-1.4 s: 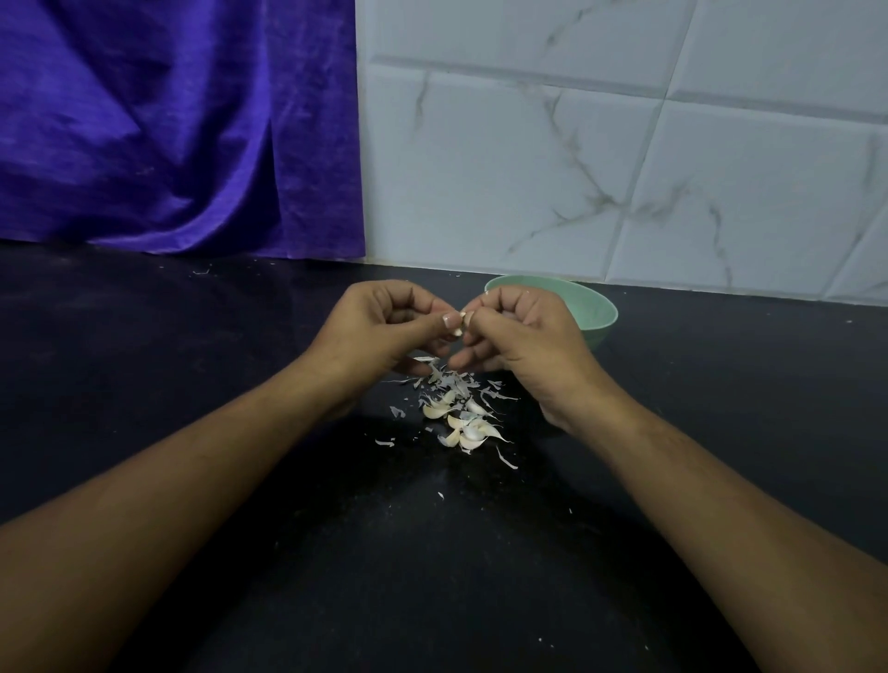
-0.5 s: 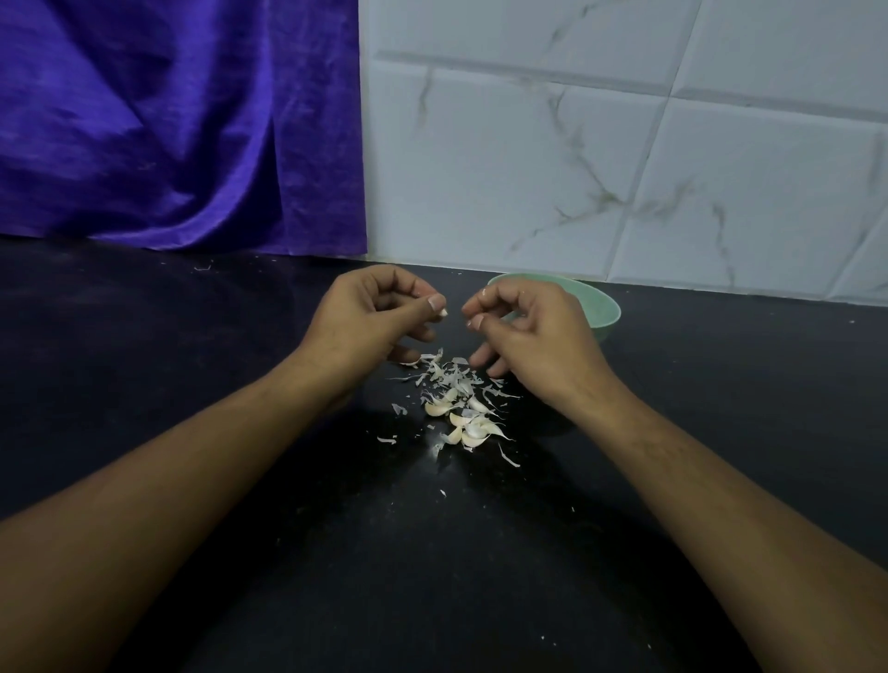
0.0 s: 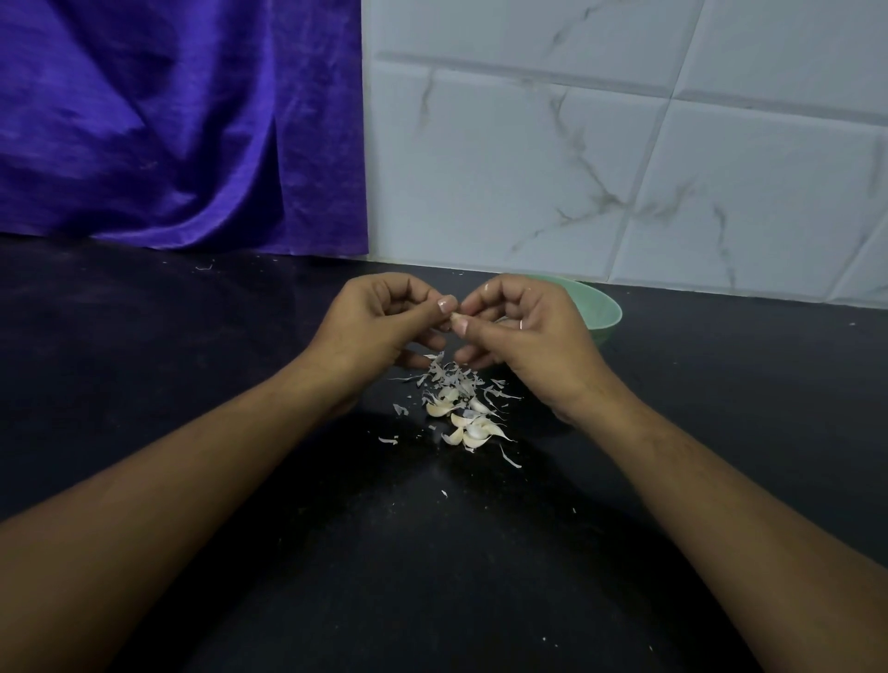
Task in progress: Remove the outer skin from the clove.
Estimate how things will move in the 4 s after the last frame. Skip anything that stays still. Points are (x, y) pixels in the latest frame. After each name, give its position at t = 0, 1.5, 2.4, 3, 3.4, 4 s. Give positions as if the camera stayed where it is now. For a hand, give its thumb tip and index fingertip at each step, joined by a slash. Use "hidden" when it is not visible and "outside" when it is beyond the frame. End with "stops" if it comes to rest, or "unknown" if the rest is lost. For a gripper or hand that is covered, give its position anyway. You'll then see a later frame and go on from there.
curved garlic clove: (438, 409) (434, 409) (464, 319) (457, 326) (454, 329) (450, 340)
left hand: (451, 304)/(445, 314) (431, 314)/(426, 325) (445, 306)/(445, 320) (454, 337)/(452, 330) (454, 348)/(453, 338) (447, 342)/(446, 348)
right hand: (459, 324)/(465, 316) (437, 415)/(432, 398) (464, 322)/(460, 314) (464, 326)/(462, 327) (465, 328)/(461, 334) (454, 337)/(455, 344)

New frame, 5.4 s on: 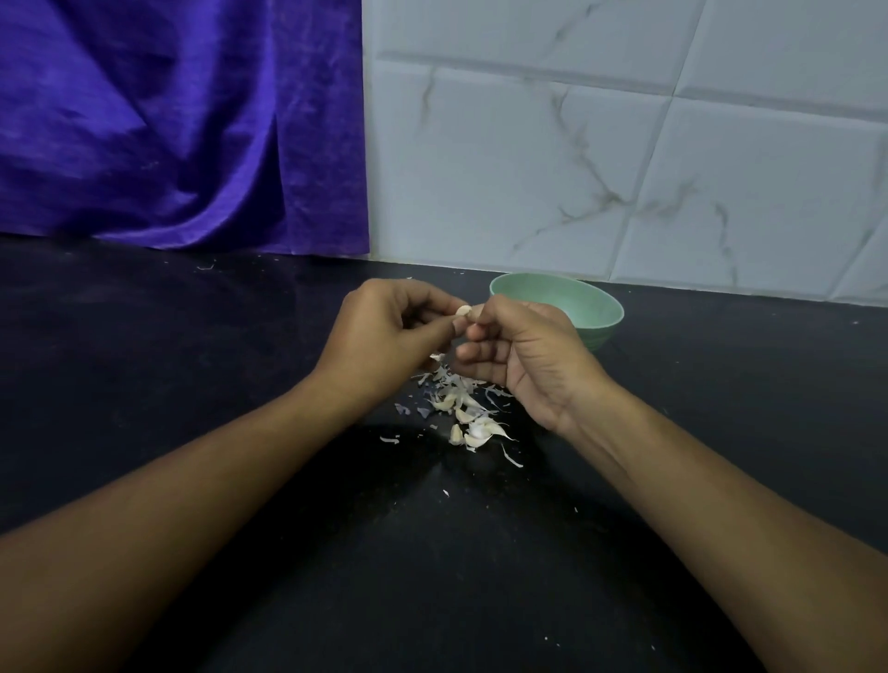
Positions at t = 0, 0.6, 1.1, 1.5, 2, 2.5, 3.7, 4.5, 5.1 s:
curved garlic clove: (465, 312) (466, 314) (428, 283) (438, 292) (457, 309) (460, 316) (475, 306) (432, 274) (454, 302)
left hand: (461, 322)/(464, 312) (464, 319)/(461, 312) (430, 278)/(425, 274) (436, 289)/(430, 288) (456, 306)/(445, 308) (454, 310)/(449, 306) (469, 311)/(469, 305) (427, 280)/(433, 273) (454, 313)/(451, 302)
right hand: (468, 320)/(460, 326) (473, 323)/(456, 319) (470, 329)/(470, 335) (458, 339)/(475, 341) (460, 322)/(461, 328) (472, 320)/(468, 324) (477, 318)/(468, 319) (460, 333)/(464, 343) (460, 315)/(467, 307)

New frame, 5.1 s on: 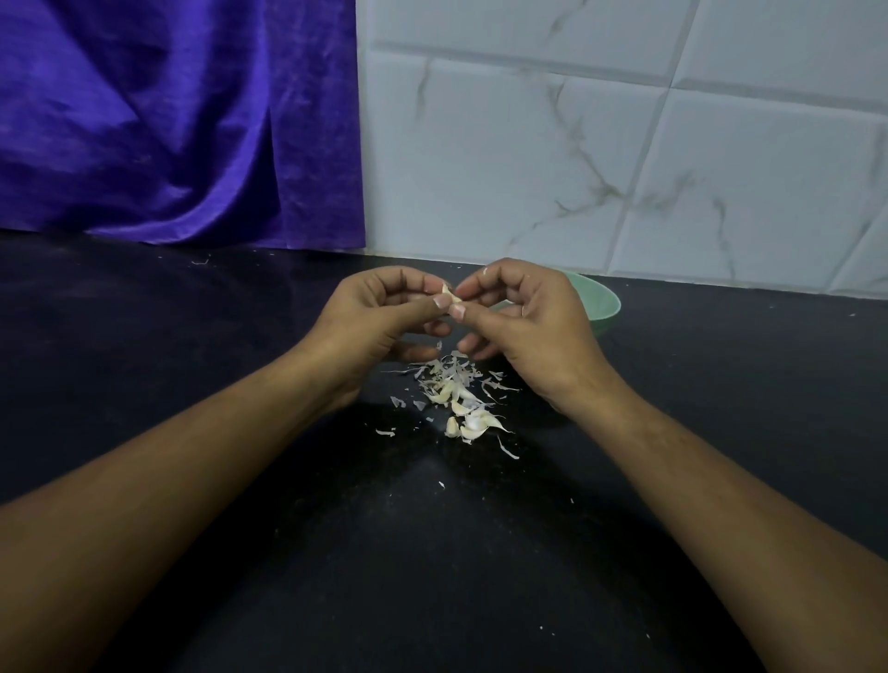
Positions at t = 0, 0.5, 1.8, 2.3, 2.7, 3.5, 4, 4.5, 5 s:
curved garlic clove: (450, 294) (456, 299) (453, 306) (473, 285) (463, 297) (457, 304) (458, 304) (458, 307) (453, 300)
left hand: (449, 305)/(446, 295) (451, 305)/(447, 304) (432, 311)/(434, 323) (428, 298)/(427, 329) (452, 301)/(445, 305) (447, 309)/(450, 310) (445, 307)/(446, 312) (448, 308)/(445, 316) (436, 304)/(433, 318)
right hand: (455, 307)/(462, 300) (462, 308)/(468, 301) (450, 314)/(448, 300) (476, 290)/(472, 280) (469, 302)/(470, 294) (462, 310)/(468, 305) (459, 316)/(468, 309) (459, 318)/(459, 304) (454, 309)/(450, 299)

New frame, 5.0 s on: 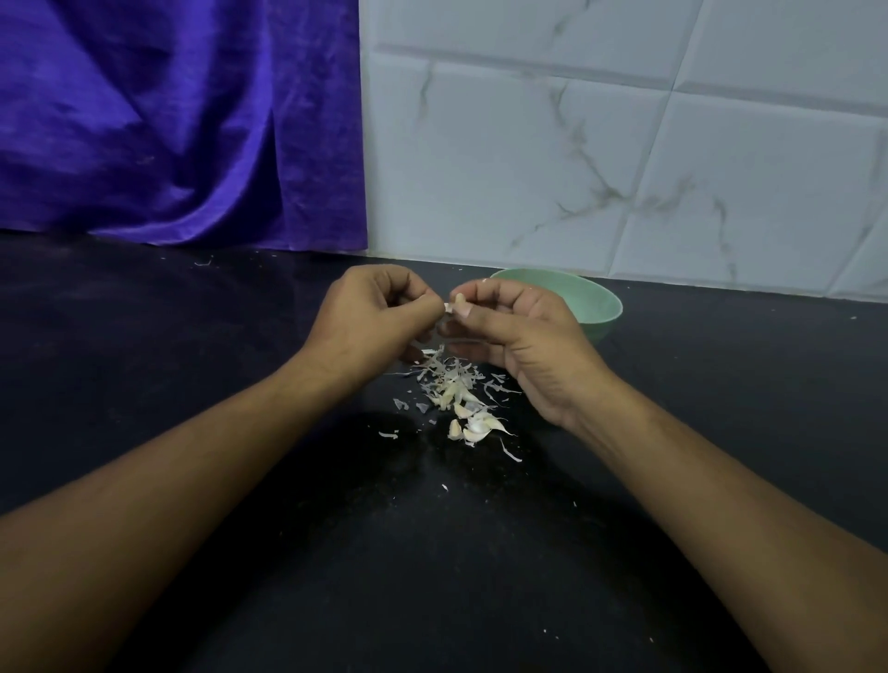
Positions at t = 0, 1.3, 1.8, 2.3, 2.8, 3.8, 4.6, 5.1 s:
curved garlic clove: (457, 303) (456, 317) (452, 317) (477, 281) (514, 262) hidden hidden hidden
plump garlic clove: (455, 430) (455, 430) (455, 430) (455, 430) (455, 430) (456, 428) (457, 334) (459, 326)
left hand: (439, 306)/(436, 321) (443, 312)/(450, 321) (442, 315)/(440, 330) (448, 312)/(445, 336) (457, 328)/(440, 335) (443, 292)/(430, 330) (452, 294)/(451, 330) (461, 330)/(450, 340)
right hand: (457, 312)/(453, 302) (463, 316)/(464, 313) (457, 325)/(458, 317) (477, 295)/(486, 283) (522, 266)/(530, 259) (462, 427)/(456, 405) (462, 334)/(464, 329) (467, 324)/(466, 327)

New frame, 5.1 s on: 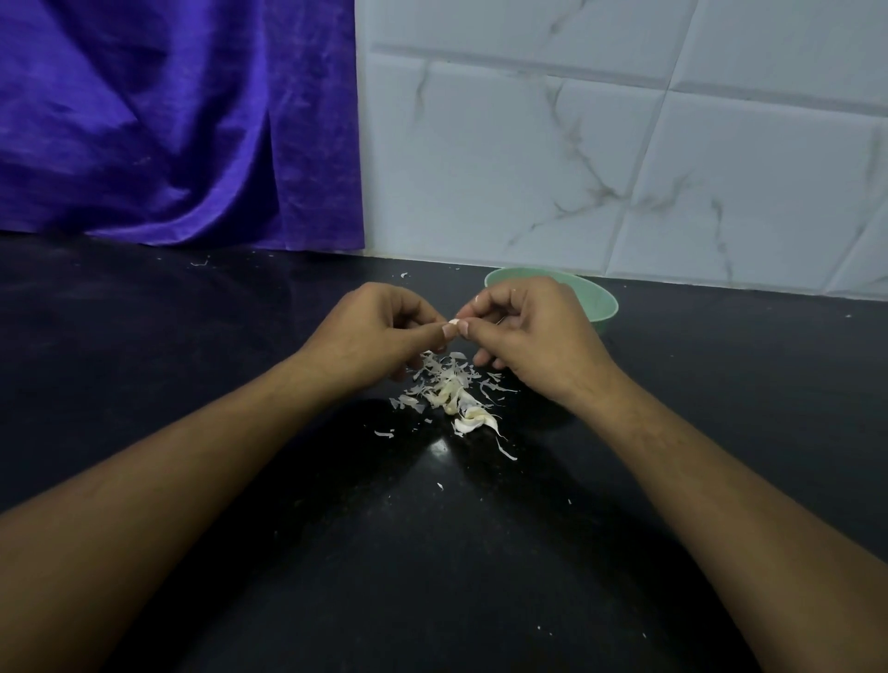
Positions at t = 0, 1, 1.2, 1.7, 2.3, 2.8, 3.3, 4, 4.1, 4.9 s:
plump garlic clove: (455, 325) (449, 334) (451, 335) (454, 331) (458, 318) (459, 310) (463, 303) (427, 273) (427, 274) (435, 291)
left hand: (457, 329)/(445, 339) (448, 343)/(442, 343) (442, 347)/(444, 342) (441, 343)/(449, 338) (454, 329)/(453, 320) (454, 315)/(460, 302) (464, 307)/(463, 297) (425, 270)/(427, 263) (425, 272)/(425, 268) (434, 305)/(437, 290)
right hand: (463, 323)/(461, 326) (452, 339)/(456, 342) (456, 342)/(461, 343) (459, 337)/(462, 340) (473, 324)/(465, 327) (466, 314)/(465, 316) (468, 312)/(459, 307) (468, 316)/(460, 323) stops

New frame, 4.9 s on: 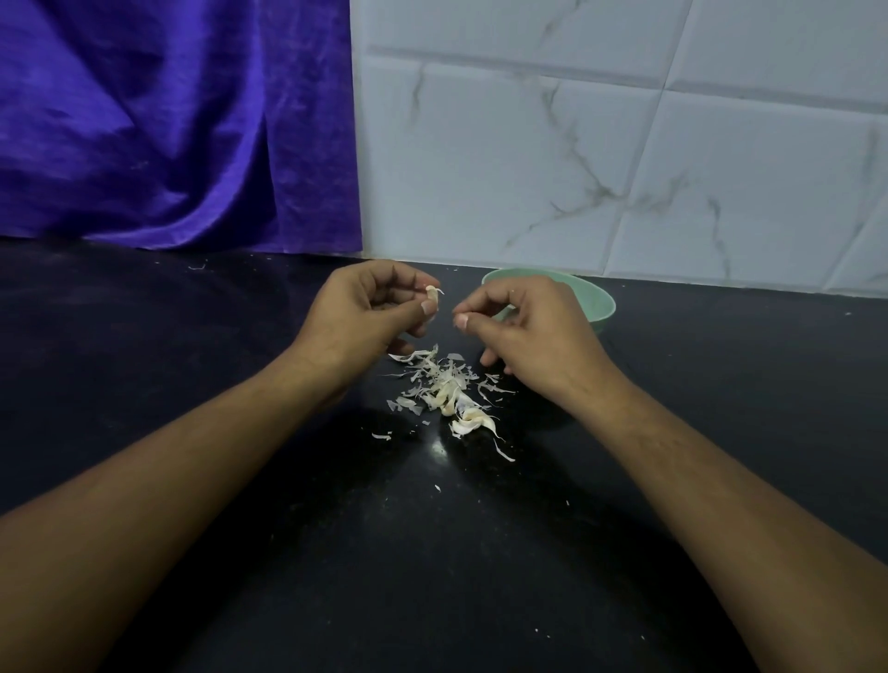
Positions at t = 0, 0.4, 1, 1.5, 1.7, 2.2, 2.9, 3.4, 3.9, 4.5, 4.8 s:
plump garlic clove: (431, 293) (434, 294) (468, 293) (477, 280) (473, 285) (464, 298) (452, 296) (413, 264) (421, 279) (422, 282) (436, 289)
left hand: (431, 307)/(434, 291) (434, 307)/(431, 295) (447, 323)/(445, 288) (426, 303)/(440, 290) (441, 293)/(422, 316) (446, 295)/(438, 307) (455, 306)/(452, 289) (420, 269)/(414, 262) (426, 284)/(418, 276) (426, 288)/(422, 279) (437, 292)/(427, 288)
right hand: (462, 316)/(458, 319) (471, 303)/(468, 307) (473, 286)/(473, 288) (486, 274)/(486, 276) (480, 276)/(483, 278) (472, 289)/(469, 289) (462, 302)/(460, 307) (468, 317)/(462, 326) (468, 317)/(463, 320) (468, 317)/(459, 312) (439, 316)/(447, 308)

